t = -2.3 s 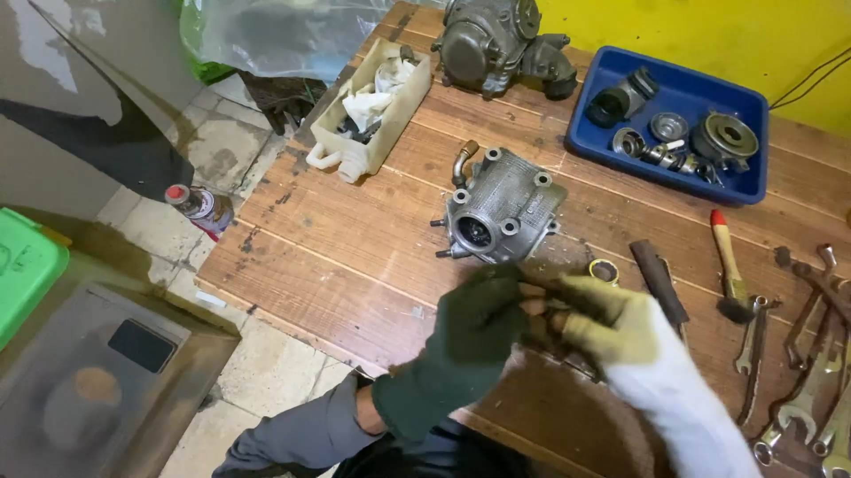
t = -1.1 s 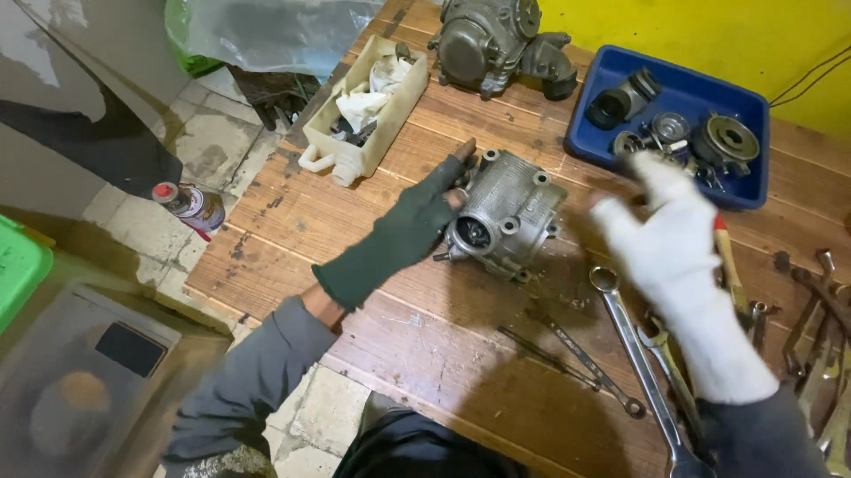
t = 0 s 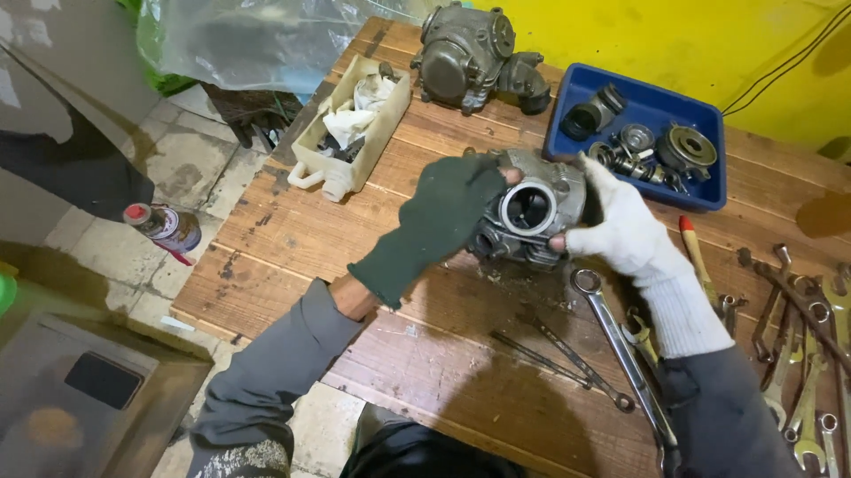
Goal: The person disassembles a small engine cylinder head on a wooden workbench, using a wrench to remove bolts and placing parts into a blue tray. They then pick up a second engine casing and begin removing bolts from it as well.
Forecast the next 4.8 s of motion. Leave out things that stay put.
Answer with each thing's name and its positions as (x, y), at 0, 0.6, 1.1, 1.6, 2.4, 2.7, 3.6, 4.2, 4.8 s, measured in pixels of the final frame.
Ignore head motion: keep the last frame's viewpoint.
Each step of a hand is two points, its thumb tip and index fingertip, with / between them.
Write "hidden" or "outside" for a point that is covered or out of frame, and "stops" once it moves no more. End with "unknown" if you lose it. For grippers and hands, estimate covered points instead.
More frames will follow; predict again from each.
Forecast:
grey metal cylinder head: (529, 210) (529, 194) (525, 198) (520, 229) (513, 231) (568, 228) (595, 232) (578, 229) (574, 225)
left hand: (510, 171)/(508, 163) (478, 155)/(479, 132) (473, 156)/(478, 139) (467, 221)/(463, 177) (494, 202)/(508, 150) (583, 185)/(613, 143) (526, 256)/(485, 278) (516, 247)/(493, 274) (517, 243)/(486, 267)
right hand: (565, 244)/(574, 164) (557, 216)/(549, 147) (554, 228)/(548, 149) (540, 288)/(543, 182) (501, 280)/(516, 184) (552, 275)/(589, 172) (569, 277)/(657, 181) (553, 271)/(646, 182) (550, 269)/(636, 183)

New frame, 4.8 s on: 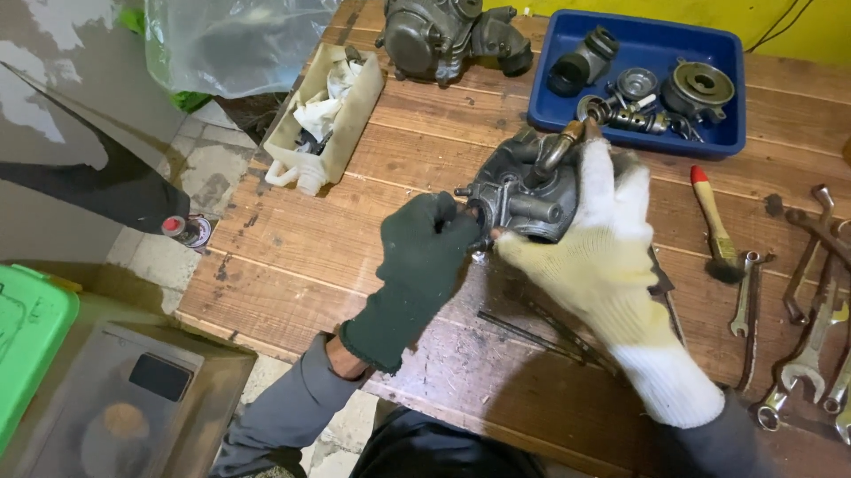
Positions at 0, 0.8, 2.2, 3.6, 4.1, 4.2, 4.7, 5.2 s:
grey metal cylinder head: (529, 190) (512, 187) (554, 199) (552, 198) (555, 205) stops
dark tubular socket wrench: hidden (642, 266) hidden (650, 256) (701, 243) (702, 246) (699, 246) (697, 231)
left hand: (473, 216)/(440, 245) (465, 215)/(429, 236) (545, 257)/(587, 144) (547, 259)/(560, 165) (522, 291)/(570, 170) (516, 282)/(574, 173) (509, 281)/(570, 170) (531, 262)/(583, 168)
right hand: (500, 240)/(588, 134) (482, 237)/(577, 132) (551, 258)/(561, 136) (659, 286)/(678, 255) (712, 276)/(732, 259) (707, 277)/(734, 259) (678, 286)/(695, 248) (678, 281)/(635, 250)

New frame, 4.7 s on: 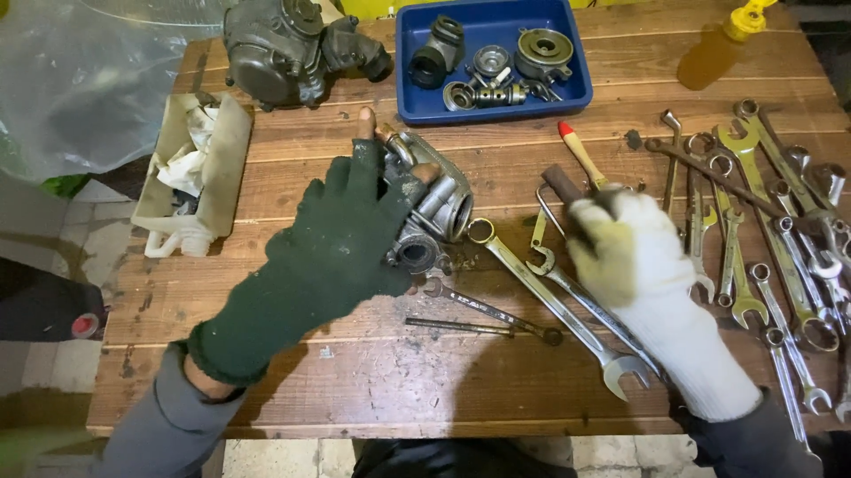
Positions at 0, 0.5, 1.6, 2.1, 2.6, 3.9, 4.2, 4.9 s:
grey metal cylinder head: (428, 202) (431, 202) (424, 189) (420, 186) (421, 187) (423, 198) stops
thin metal cutter blade: hidden hidden (485, 243) (449, 234) (447, 237) (441, 246) (445, 249) (441, 255)
dark port gasket: (415, 252) (420, 248) (449, 199) (444, 200) (446, 204) (444, 215) stops
left hand: (414, 285)/(429, 165) (427, 261)/(437, 162) (452, 212)/(411, 146) (431, 191)/(410, 150) (436, 193)/(407, 154) (427, 208)/(418, 153) (426, 211)/(418, 148) (424, 216)/(413, 158)
right hand: (569, 239)/(572, 201) (569, 234)/(528, 216) (496, 272)/(482, 233) (458, 247)/(449, 231) (454, 259)/(445, 235) (443, 262)/(438, 249) (455, 257)/(443, 247) (454, 260)/(449, 267)

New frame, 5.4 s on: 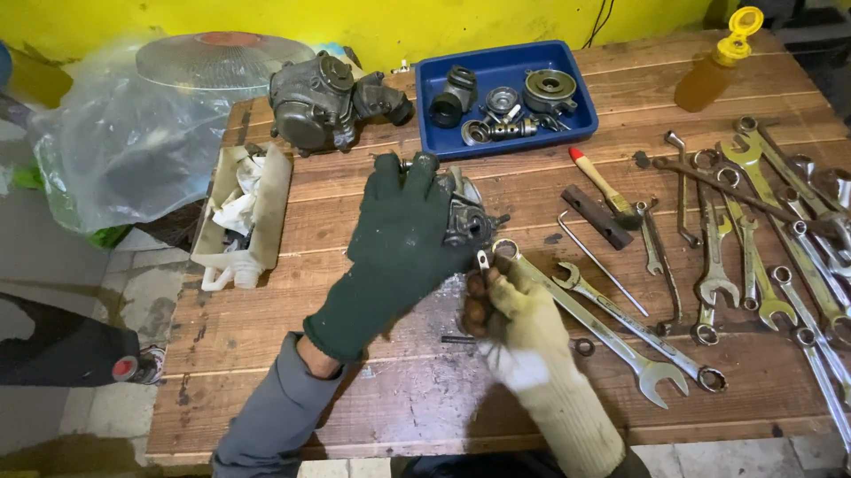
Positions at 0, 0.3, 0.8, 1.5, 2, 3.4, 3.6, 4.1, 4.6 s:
thin metal cutter blade: (484, 263) (515, 250) (534, 251) (486, 246) (489, 243) (486, 237) stops
left hand: (471, 225)/(450, 176) (492, 229)/(452, 166) (475, 236)/(454, 168) (474, 231)/(453, 175) (474, 231)/(452, 172) (471, 228)/(447, 188) (467, 226)/(443, 186) (469, 224)/(443, 186) (474, 222)/(448, 183)
right hand: (491, 279)/(488, 263) (510, 269)/(512, 245) (531, 273)/(533, 235) (491, 255)/(503, 245) (495, 258)/(481, 247) (491, 236)/(515, 245) (486, 234)/(509, 251) (500, 219)/(521, 241) (489, 233)/(500, 243)

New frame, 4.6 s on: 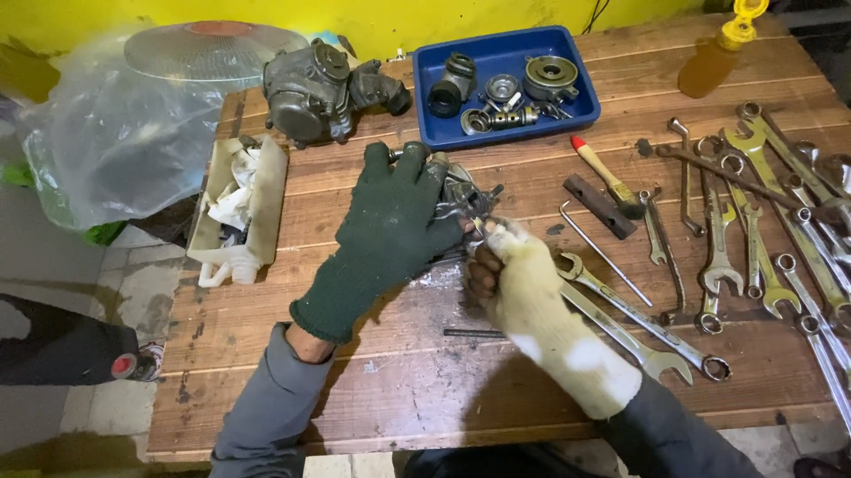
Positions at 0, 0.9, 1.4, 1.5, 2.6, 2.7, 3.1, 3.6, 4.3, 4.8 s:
thin metal cutter blade: (480, 227) (478, 226) (475, 226) (476, 228) (477, 224) (476, 225) (482, 225) (511, 226) (514, 312) (501, 343)
dark port gasket: (481, 204) (479, 203) (481, 203) (481, 203) (482, 203) (482, 203) (483, 203) (510, 197) (532, 152) hidden
left hand: (473, 214)/(446, 175) (468, 213)/(440, 171) (472, 213)/(445, 170) (472, 216)/(456, 169) (475, 209)/(455, 195) (479, 209)/(457, 194) (486, 208)/(464, 193) (519, 211)/(499, 175) (532, 171)/(521, 141) (498, 114)/(489, 102)
right hand: (488, 225)/(499, 236) (497, 224)/(478, 235) (483, 203)/(484, 237) (483, 220)/(478, 235) (481, 228)/(477, 226) (477, 231)/(475, 225) (478, 232)/(473, 225) (508, 240)/(490, 232) (520, 332)/(517, 305) (507, 363)/(509, 337)

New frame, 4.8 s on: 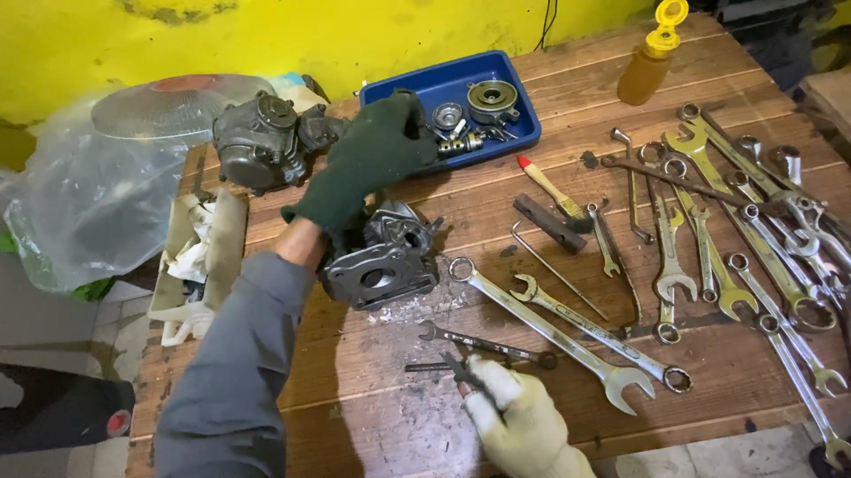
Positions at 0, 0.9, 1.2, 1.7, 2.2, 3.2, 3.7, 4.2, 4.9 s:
left hand: (424, 148)/(412, 139) (404, 136)/(398, 152) (406, 128)/(398, 138) (417, 190)/(408, 195) (404, 201)/(382, 223) (399, 202)/(395, 203) (400, 200)/(394, 209) (400, 201)/(383, 221) (398, 201)/(392, 212)

